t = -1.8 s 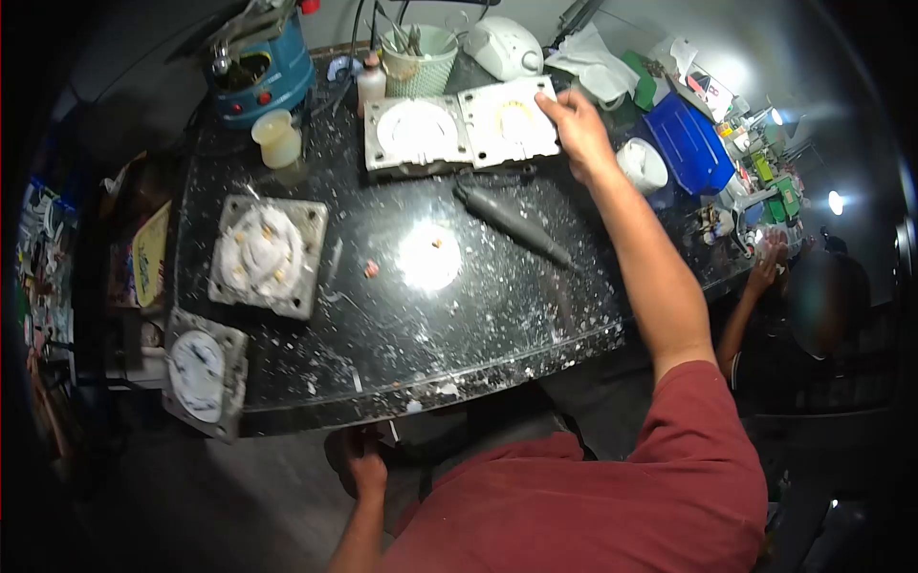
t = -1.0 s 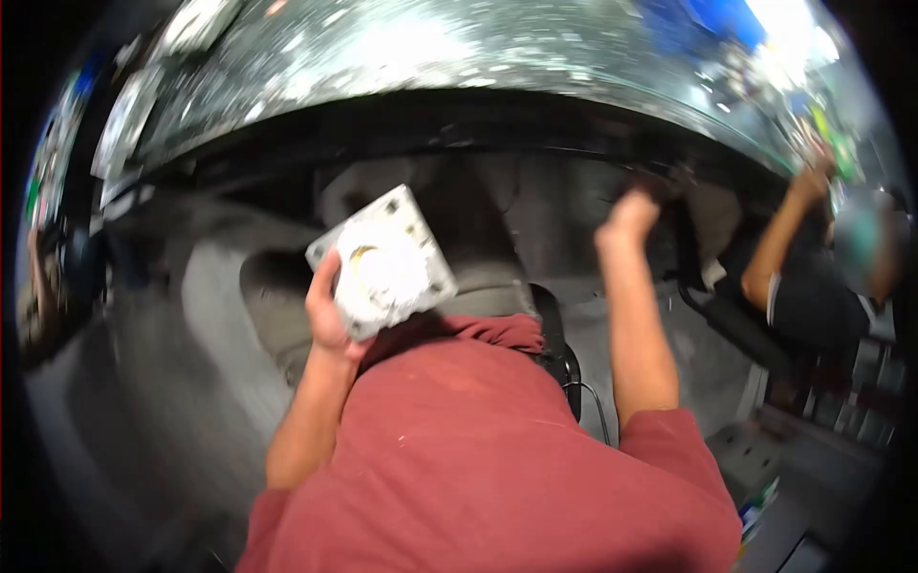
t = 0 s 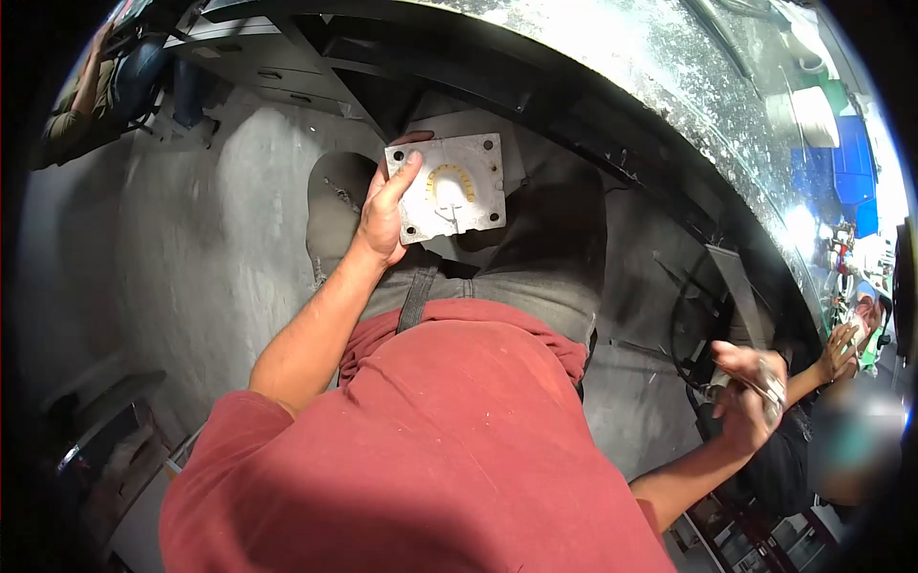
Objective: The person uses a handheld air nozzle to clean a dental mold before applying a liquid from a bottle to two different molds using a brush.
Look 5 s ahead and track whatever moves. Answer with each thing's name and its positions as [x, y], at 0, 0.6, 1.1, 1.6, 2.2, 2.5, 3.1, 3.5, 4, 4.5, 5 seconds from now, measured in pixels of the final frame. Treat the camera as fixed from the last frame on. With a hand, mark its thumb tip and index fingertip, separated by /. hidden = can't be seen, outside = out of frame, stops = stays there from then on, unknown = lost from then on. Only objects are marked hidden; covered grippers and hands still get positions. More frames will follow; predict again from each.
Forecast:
metal air nozzle gun: [760, 370] [591, 266] [594, 276] [709, 359] [554, 334] [583, 288] [666, 253] [602, 229] [532, 234] [530, 221] [510, 210]
left hand: [414, 154]/[429, 138] [408, 160]/[422, 143] [406, 165]/[421, 150] [404, 161]/[426, 154] [401, 146]/[429, 144] [395, 146]/[427, 143] [394, 144]/[426, 141] [399, 145]/[429, 141] stops
right hand: [750, 394]/[748, 359] [569, 283]/[573, 257] [570, 297]/[579, 274] [720, 414]/[702, 387] [530, 381]/[537, 343] [550, 316]/[567, 298] [638, 265]/[651, 267] [573, 240]/[590, 233] [510, 246]/[522, 231] [501, 235]/[515, 222] [483, 226]/[497, 209]

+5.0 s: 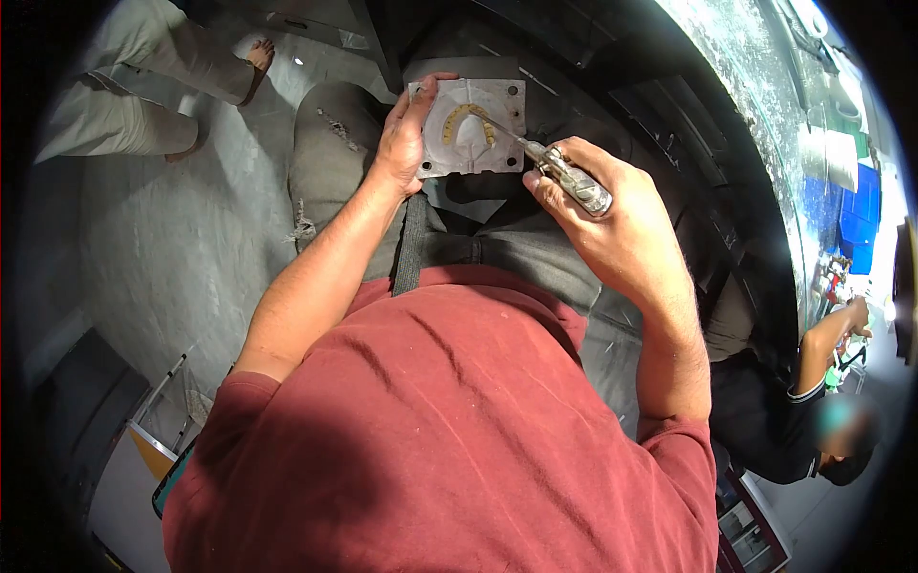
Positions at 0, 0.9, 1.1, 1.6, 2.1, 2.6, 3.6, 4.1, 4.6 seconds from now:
metal dental mold with yellow teeth: [469, 127] [470, 128] [469, 128] [470, 131] [472, 134] [469, 132] [474, 139] [807, 41] [826, 153]
metal air nozzle gun: [567, 175] [553, 188] [558, 181] [627, 207] [586, 176] [618, 196] [605, 215] [711, 307] [702, 297]
left hand: [429, 79]/[455, 79] [426, 78]/[458, 80] [426, 78]/[458, 80] [430, 81]/[459, 81] [431, 83]/[460, 85] [430, 81]/[461, 83] [441, 93]/[459, 90] unknown
right hand: [534, 187]/[548, 170] [514, 207]/[531, 193] [522, 197]/[538, 180] [595, 214]/[606, 205] [553, 187]/[565, 166] [582, 204]/[597, 194] [582, 229]/[598, 215] [692, 323]/[689, 298] [695, 317]/[681, 290]

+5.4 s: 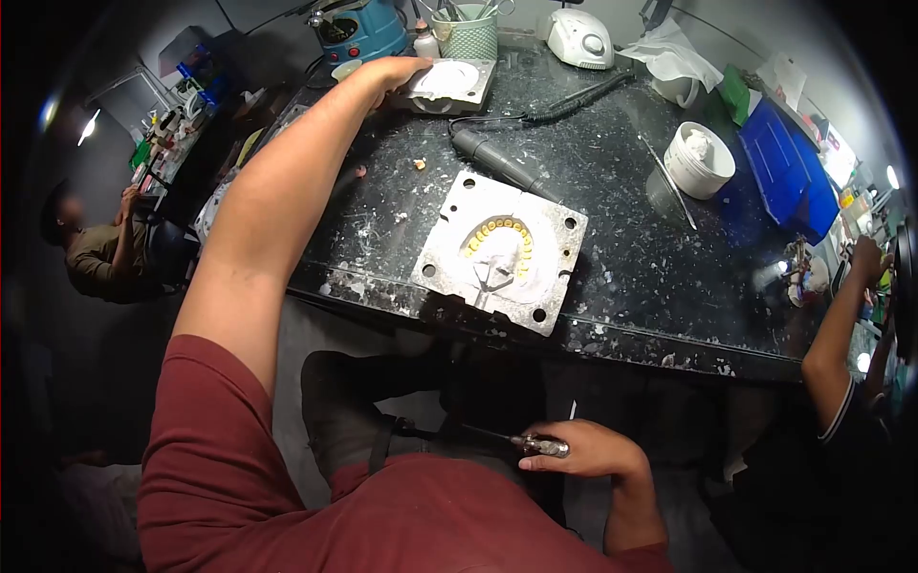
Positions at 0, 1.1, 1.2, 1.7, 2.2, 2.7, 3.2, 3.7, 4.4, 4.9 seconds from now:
metal dental mold with gray palate cast: [449, 82] [355, 385] [359, 380] [369, 374] [373, 373] [378, 374] [387, 367] [416, 367] [400, 373] [290, 275]
metal air nozzle gun: [536, 444] [402, 436] [394, 433] [376, 425] [391, 414] [403, 421] [407, 414] [376, 458] [443, 419] [696, 442]
left hand: [430, 60]/[409, 85] [322, 372]/[321, 370] [325, 370]/[324, 367] [336, 365]/[336, 353] [340, 358]/[343, 350] [342, 355]/[346, 350] [353, 346]/[357, 343] [401, 346]/[398, 341] [372, 351]/[374, 348] [241, 234]/[268, 224]
right hand: [521, 466]/[527, 444] [392, 451]/[396, 431] [384, 446]/[392, 428] [360, 437]/[378, 424] [374, 428]/[392, 415] [389, 434]/[407, 423] [395, 422]/[409, 407] [361, 477]/[370, 462] [430, 430]/[448, 420] [704, 450]/[689, 429]

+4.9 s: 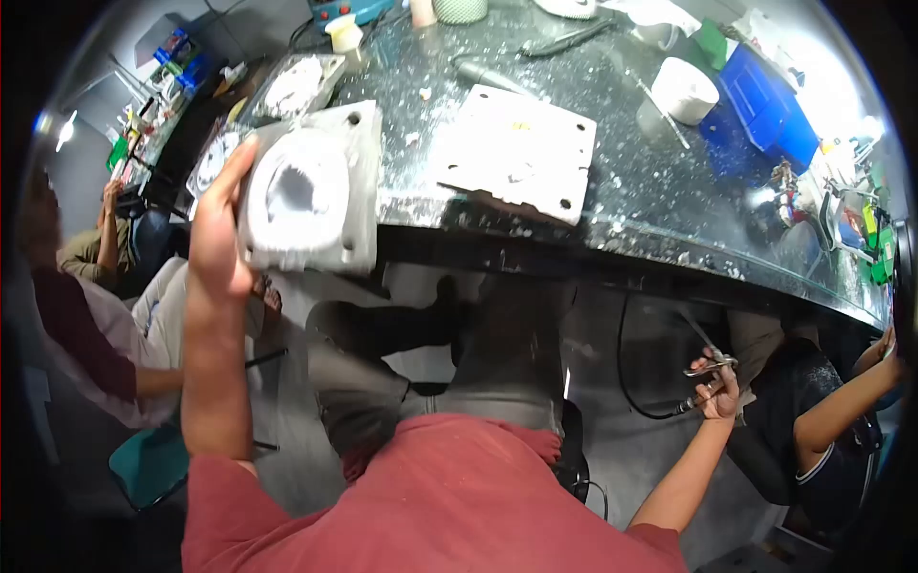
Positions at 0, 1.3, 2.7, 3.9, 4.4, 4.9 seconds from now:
metal dental mold with gray palate cast: [306, 189] [389, 163] stops
small plastic bottle of pink liquid: [422, 11] [422, 11] hidden [379, 111] [402, 100] [439, 105]
black-handled brush: hidden outside hidden [466, 15] [491, 58] [474, 63]
left hand: [252, 154]/[281, 144] [319, 305]/[292, 286] [277, 198]/[263, 158] [330, 126]/[330, 66] [367, 108]/[350, 80] [410, 106]/[385, 78]
right hand: [721, 369]/[703, 351] [572, 369]/[583, 355] [417, 21]/[427, 18] outside/[463, 6] [491, 41]/[492, 51] [476, 41]/[479, 64]

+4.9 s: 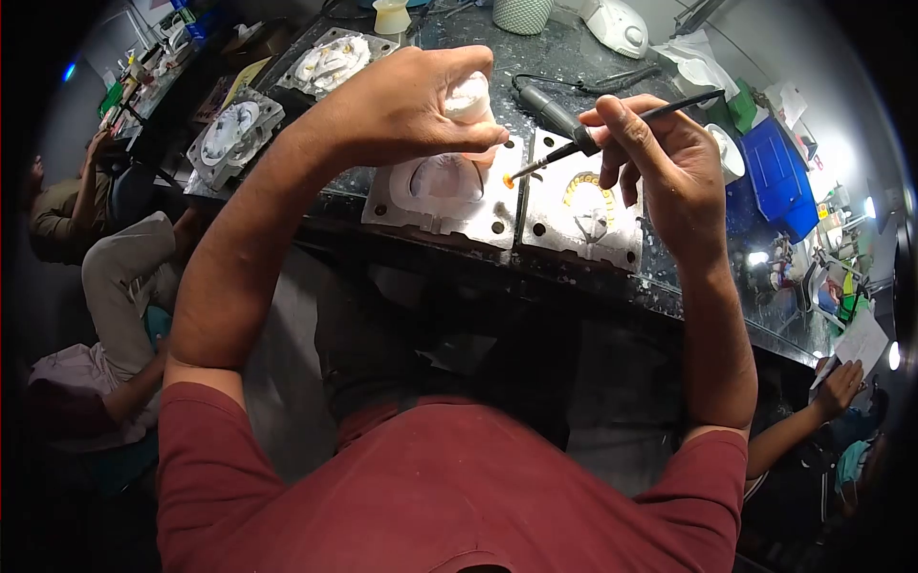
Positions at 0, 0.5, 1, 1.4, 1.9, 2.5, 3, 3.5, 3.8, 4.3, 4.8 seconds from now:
small plastic bottle of pink liquid: [472, 112] [483, 106] [488, 102] [475, 101] [456, 85] [373, 91] [351, 126] [362, 132] stops
black-handled brush: [605, 133] [595, 135] [592, 137] [590, 128] [566, 123] [506, 99] [446, 106] [534, 96] [521, 102] [521, 120] [549, 147]
left hand: [500, 137]/[472, 93] [509, 132]/[479, 82] [513, 130]/[485, 77] [502, 118]/[464, 86] [444, 62]/[437, 80] [366, 126]/[366, 70] [349, 145]/[338, 104] [361, 153]/[353, 109] [365, 157]/[355, 104] [445, 252]/[363, 154] [451, 249]/[378, 144]
right hand: [610, 109]/[592, 123] [602, 112]/[585, 121] [599, 112]/[579, 123] [598, 106]/[579, 113] [565, 102]/[550, 116] [500, 92]/[496, 99] [446, 120]/[447, 123] [526, 84]/[519, 102] [504, 93]/[503, 101] [502, 134]/[507, 133] [530, 137]/[529, 144]

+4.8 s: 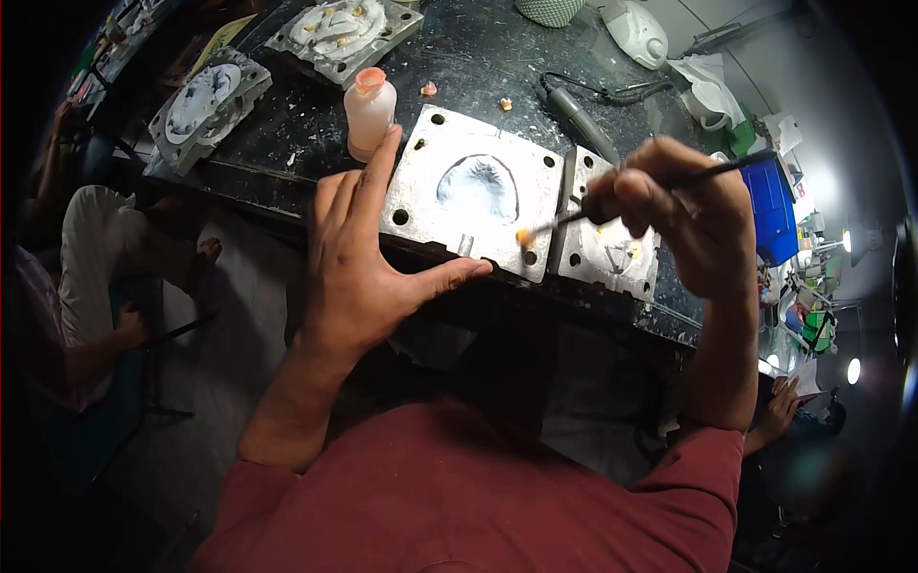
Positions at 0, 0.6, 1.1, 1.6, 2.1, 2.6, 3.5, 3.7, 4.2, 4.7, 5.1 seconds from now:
black-handled brush: [634, 198] [579, 179] [542, 107] [495, 65] [471, 67] [458, 116] [564, 168] [562, 162] [555, 152] [563, 163] [559, 161]
left hand: [475, 270]/[401, 138] [471, 271]/[408, 121] [489, 274]/[405, 137] [481, 267]/[400, 130] [462, 274]/[401, 126] [452, 269]/[396, 124] [452, 271]/[395, 122] [453, 271]/[400, 126] [452, 275]/[400, 129] [466, 273]/[399, 128] [468, 276]/[397, 129]
right hand: [610, 178]/[598, 179] [563, 153]/[561, 152] [518, 89]/[508, 103] [472, 73]/[473, 87] [459, 85]/[464, 76] [448, 134]/[454, 126] [580, 149]/[549, 144] [573, 148]/[544, 141] [570, 147]/[545, 144] [532, 169]/[525, 162] [516, 184]/[509, 173]

